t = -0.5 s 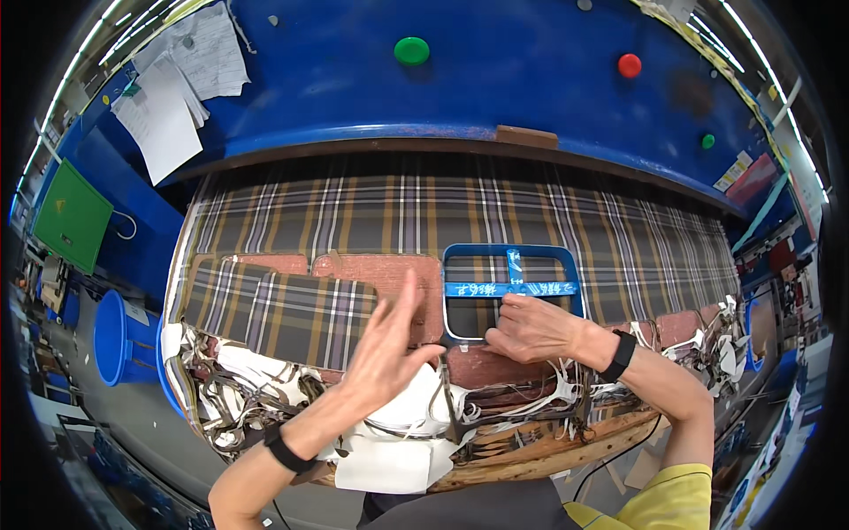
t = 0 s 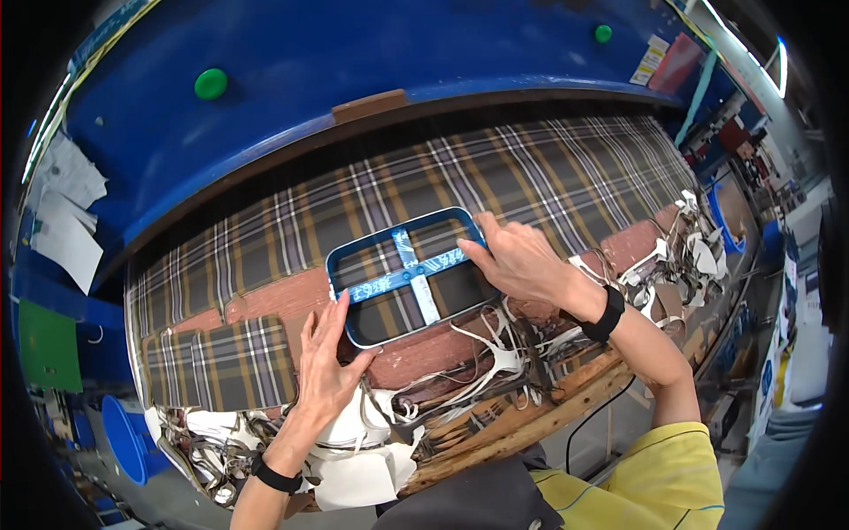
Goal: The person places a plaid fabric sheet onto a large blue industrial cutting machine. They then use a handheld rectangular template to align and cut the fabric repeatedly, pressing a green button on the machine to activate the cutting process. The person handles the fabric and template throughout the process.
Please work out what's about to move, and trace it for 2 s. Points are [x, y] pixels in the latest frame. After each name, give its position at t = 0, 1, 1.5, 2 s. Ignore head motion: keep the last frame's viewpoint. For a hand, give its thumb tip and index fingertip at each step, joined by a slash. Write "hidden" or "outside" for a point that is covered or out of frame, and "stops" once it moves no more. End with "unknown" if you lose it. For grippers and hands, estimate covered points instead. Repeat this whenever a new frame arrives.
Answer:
left hand: [371, 353]/[343, 292] [378, 345]/[300, 284] [383, 340]/[299, 288] [378, 347]/[350, 282]
right hand: [468, 246]/[485, 234] [492, 246]/[491, 240] [495, 241]/[490, 232] [485, 247]/[484, 236]

